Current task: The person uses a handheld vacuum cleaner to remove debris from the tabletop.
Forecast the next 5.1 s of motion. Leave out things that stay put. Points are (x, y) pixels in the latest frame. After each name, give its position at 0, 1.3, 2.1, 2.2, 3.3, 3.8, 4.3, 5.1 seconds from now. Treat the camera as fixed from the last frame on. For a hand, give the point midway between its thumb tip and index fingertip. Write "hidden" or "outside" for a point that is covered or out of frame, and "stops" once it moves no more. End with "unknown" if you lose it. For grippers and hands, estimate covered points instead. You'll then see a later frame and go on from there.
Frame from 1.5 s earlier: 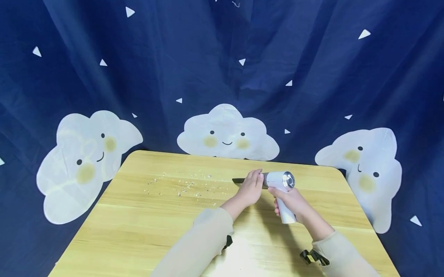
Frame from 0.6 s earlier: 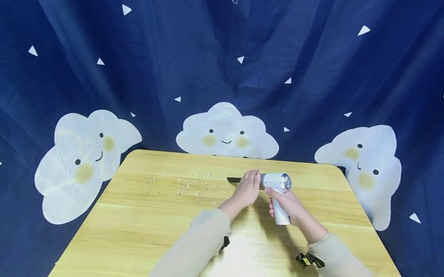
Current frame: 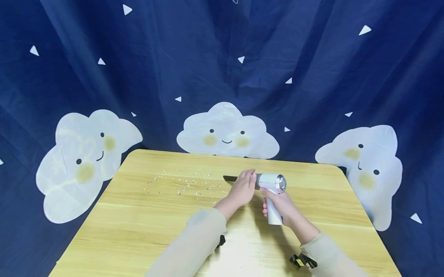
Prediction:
white handheld vacuum cleaner: (266, 182) (255, 178) (250, 178) (248, 178) (238, 174) (235, 173) (230, 170) (225, 169)
left hand: (254, 171) (243, 167) (238, 167) (237, 167) (227, 164) (224, 162) (218, 161) (214, 160)
right hand: (261, 195) (248, 188) (244, 189) (242, 189) (231, 185) (227, 182) (222, 179) (217, 178)

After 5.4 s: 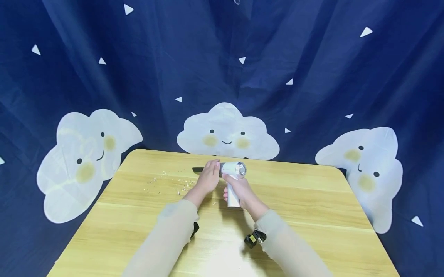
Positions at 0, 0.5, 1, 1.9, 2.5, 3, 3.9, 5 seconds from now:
white handheld vacuum cleaner: (230, 169) (239, 171) (246, 172) (267, 178) (282, 187) (295, 194) (306, 199) (301, 197)
left hand: (218, 160) (227, 163) (234, 163) (253, 169) (267, 176) (280, 183) (289, 190) (283, 190)
right hand: (221, 177) (232, 180) (239, 183) (260, 190) (275, 198) (289, 207) (302, 213) (297, 212)

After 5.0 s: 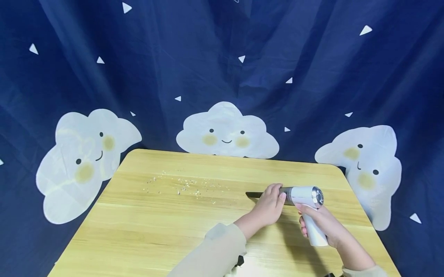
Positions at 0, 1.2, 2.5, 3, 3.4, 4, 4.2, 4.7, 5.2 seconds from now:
white handheld vacuum cleaner: (301, 196) (292, 195) (281, 195) (277, 194) (273, 194) (269, 194) (270, 193) (277, 192) (280, 191)
left hand: (283, 189) (274, 188) (263, 189) (259, 189) (256, 189) (252, 189) (253, 189) (260, 188) (264, 186)
right hand: (297, 211) (290, 208) (279, 209) (275, 208) (272, 209) (268, 208) (268, 208) (276, 208) (279, 206)

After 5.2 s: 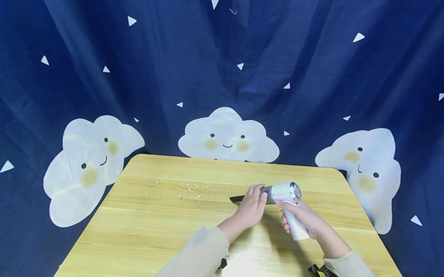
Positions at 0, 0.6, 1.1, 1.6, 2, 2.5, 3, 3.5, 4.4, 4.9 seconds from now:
white handheld vacuum cleaner: (280, 193) (279, 192) (275, 191) (273, 190) (272, 190) (272, 190) (273, 192) (272, 193) (268, 190) (266, 188)
right hand: (278, 208) (275, 206) (271, 205) (270, 203) unknown

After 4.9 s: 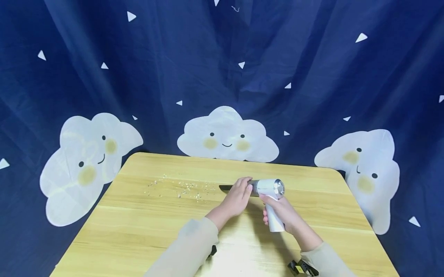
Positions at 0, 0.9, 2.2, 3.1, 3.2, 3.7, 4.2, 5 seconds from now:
white handheld vacuum cleaner: (266, 188) (258, 184) (260, 189) (255, 192) (254, 192) (252, 192) (253, 189) (258, 187)
right hand: (260, 201) (254, 195) (258, 203) (253, 206) (252, 206) (250, 205) (251, 204) (255, 201)

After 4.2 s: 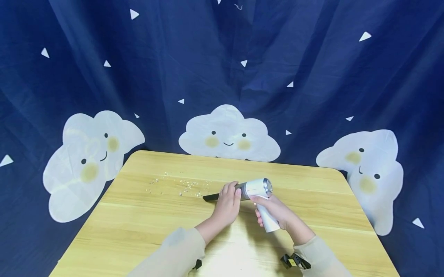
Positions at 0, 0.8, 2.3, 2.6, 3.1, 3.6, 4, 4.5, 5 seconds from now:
white handheld vacuum cleaner: (254, 189) (259, 186) (257, 184) (258, 184) (256, 182) (251, 180) stops
left hand: (238, 186) (243, 183) (242, 178) (243, 178) (242, 175) (237, 174) (235, 173) (235, 175) (234, 177)
right hand: (252, 203) (256, 200) (251, 196) (252, 195) (251, 192) (246, 191) (244, 190) (244, 192) (244, 194)

